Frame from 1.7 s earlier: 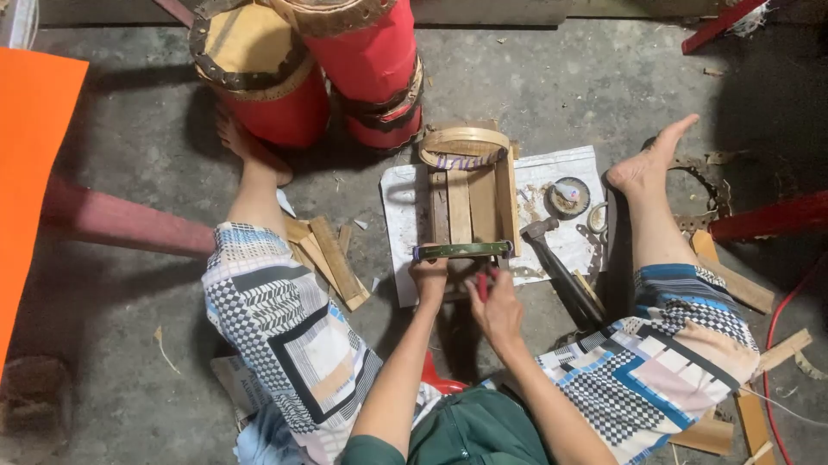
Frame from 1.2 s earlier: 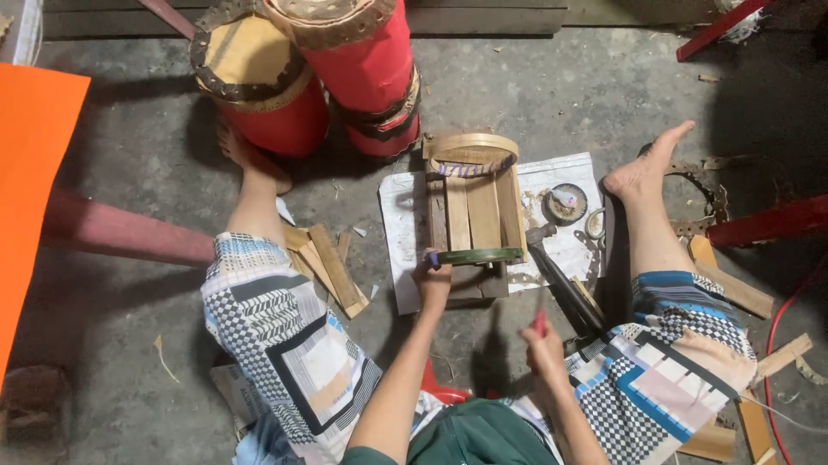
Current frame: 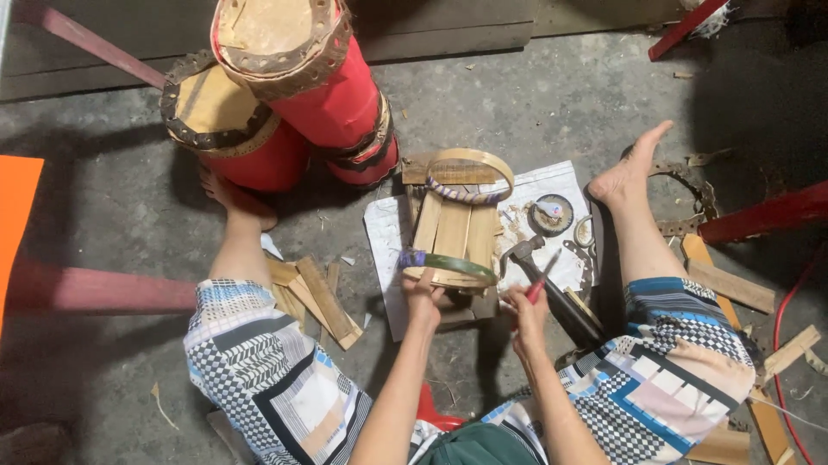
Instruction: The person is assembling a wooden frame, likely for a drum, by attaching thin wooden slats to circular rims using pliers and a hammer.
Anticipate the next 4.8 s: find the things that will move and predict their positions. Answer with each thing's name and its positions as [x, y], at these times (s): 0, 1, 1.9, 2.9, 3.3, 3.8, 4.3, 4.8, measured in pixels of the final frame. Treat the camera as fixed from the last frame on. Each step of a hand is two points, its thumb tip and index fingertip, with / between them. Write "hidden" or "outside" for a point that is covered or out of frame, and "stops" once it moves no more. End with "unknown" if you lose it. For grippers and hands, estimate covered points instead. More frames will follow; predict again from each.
wooden slat frame with two hoops: [457, 225] [469, 264] [485, 267] [476, 267] [486, 288] [506, 313] [457, 255] [450, 253]
red-handled pliers: [538, 284] [523, 323] stops
left hand: [431, 260]/[412, 263] [413, 261]/[410, 255] [406, 255]/[409, 243] [430, 260]/[408, 241] [412, 283]/[432, 263] [432, 305]/[443, 285] [413, 271]/[408, 275] [421, 262]/[414, 273]
right hand: [506, 289]/[519, 285] [579, 241]/[559, 210] [527, 251]/[544, 210] [521, 246]/[542, 204] [572, 229]/[578, 204] [671, 111]/[657, 138] [680, 109]/[663, 139] [683, 99]/[662, 134]

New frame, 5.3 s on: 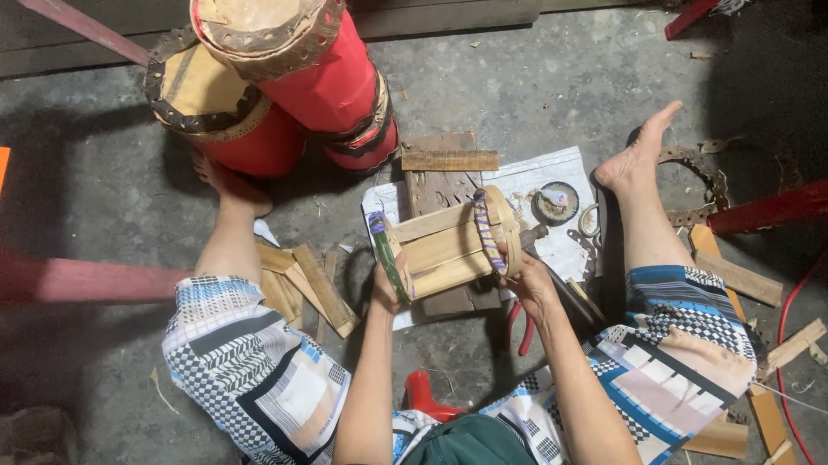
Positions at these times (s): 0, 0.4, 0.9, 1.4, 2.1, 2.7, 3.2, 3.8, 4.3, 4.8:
greenish-tan bamboo slat: [322, 284] [322, 284] [310, 276] [305, 273] [386, 172] [421, 175] [415, 170] [429, 183] [432, 198] [430, 191]
brown bamboo slat: [449, 160] [449, 160] [449, 160] [449, 160] [449, 160] [449, 160] [476, 150] [500, 151] [470, 160] [500, 160]
wide pale wooden slat: [313, 294] [313, 294] [300, 286] [298, 276] [329, 237] stops
left hand: [416, 239]/[407, 249] [395, 241]/[405, 247] [344, 274]/[321, 271] [343, 287]/[314, 287] [366, 208]/[367, 193] [392, 199]/[392, 191] [381, 200]/[383, 190] [385, 211]/[391, 197] stops
right hand: [690, 93]/[667, 127] [610, 155]/[604, 166] [498, 261]/[497, 250] [502, 266]/[503, 253] [529, 233]/[526, 224] [515, 167]/[532, 157] [509, 174]/[510, 170] [524, 190]/[526, 186] [511, 180]/[512, 178] [523, 196]/[527, 195]

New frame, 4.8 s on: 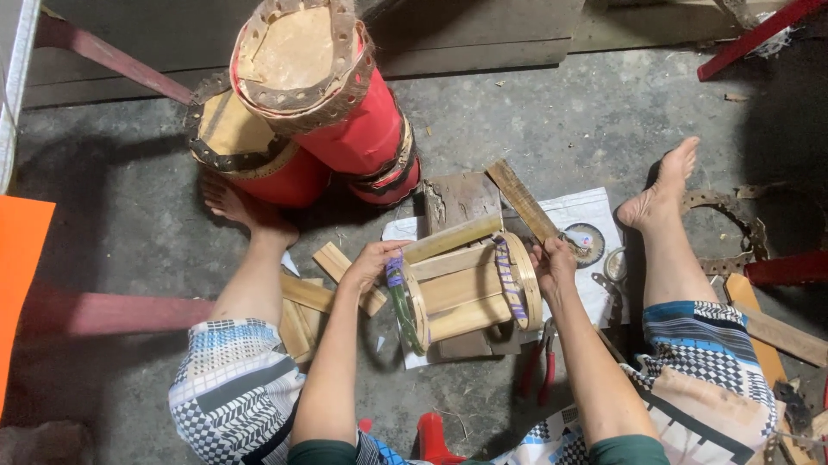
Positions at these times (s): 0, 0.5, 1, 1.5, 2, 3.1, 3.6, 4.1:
greenish-tan bamboo slat: [450, 239] [452, 243] [457, 246] [456, 245] [455, 243] [462, 246] [463, 249] [466, 259]
left hand: [404, 253]/[411, 240] [404, 254]/[413, 242] [403, 242]/[416, 246] [396, 271]/[405, 272] [393, 268]/[402, 269] [407, 265]/[411, 260] [295, 185]/[203, 174] [410, 229]/[417, 229]
right hand: [546, 238]/[550, 236] [540, 226]/[545, 219] [498, 237]/[501, 220] [495, 232]/[500, 228] [500, 233]/[502, 233] [508, 235]/[511, 232] [538, 252]/[548, 247] [509, 280]/[521, 278]

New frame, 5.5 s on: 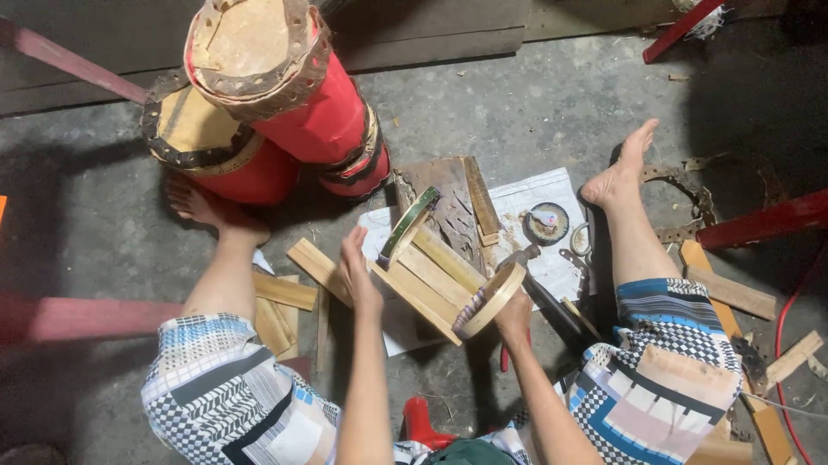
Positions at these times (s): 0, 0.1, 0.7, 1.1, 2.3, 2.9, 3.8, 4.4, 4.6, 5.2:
left hand: [348, 238]/[358, 226] [374, 250]/[363, 236] [393, 220]/[362, 205] [393, 214]/[376, 196] [443, 310]/[418, 295] [454, 312]/[419, 317] [435, 322]/[409, 327] [197, 166]/[182, 172] [200, 174]/[182, 177] [418, 301]/[412, 312]
right hand: [486, 293]/[496, 290] [486, 294]/[497, 291] [481, 302]/[494, 300] [462, 307]/[481, 306] [470, 307]/[479, 306] [467, 311]/[478, 310] [486, 208]/[483, 195] [489, 204]/[484, 193] [493, 208]/[488, 200] [517, 247]/[513, 228]

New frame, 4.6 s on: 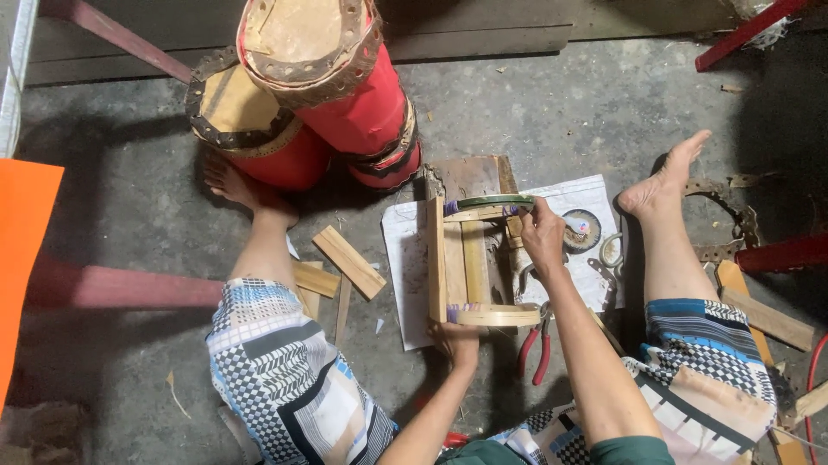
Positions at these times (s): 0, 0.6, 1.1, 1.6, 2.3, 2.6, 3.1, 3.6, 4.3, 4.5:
left hand: [238, 160]/[221, 161] [441, 302]/[433, 312] [474, 315]/[467, 326] [469, 310]/[454, 319] [473, 312]/[445, 310] [468, 341]/[442, 337] [483, 343]/[492, 319] [466, 322]/[453, 328] [482, 337]/[487, 322] [478, 340]/[482, 322]
right hand: [526, 214]/[521, 205] [547, 256]/[545, 236] [497, 321]/[499, 305] stops

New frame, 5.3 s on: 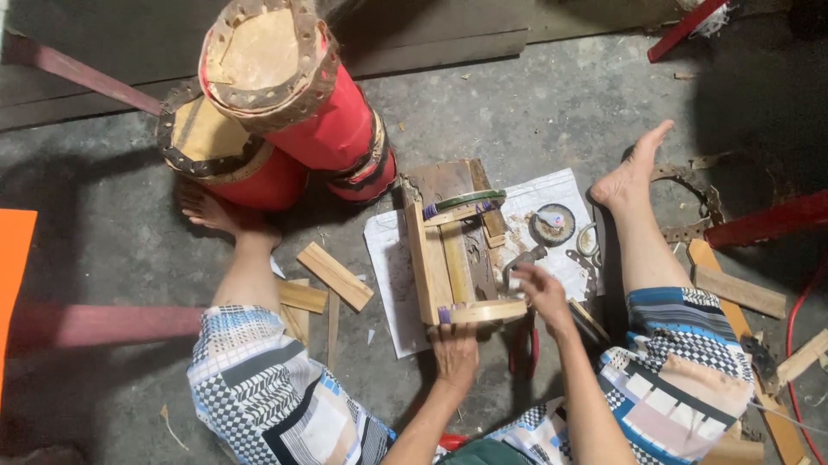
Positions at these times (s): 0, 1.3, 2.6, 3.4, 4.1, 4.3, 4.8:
right hand: [521, 284]/[515, 267] [498, 208]/[494, 201] [557, 237]/[554, 231] [549, 231]/[553, 225] [561, 237]/[562, 235] [571, 276]/[578, 274] [494, 324]/[495, 317]

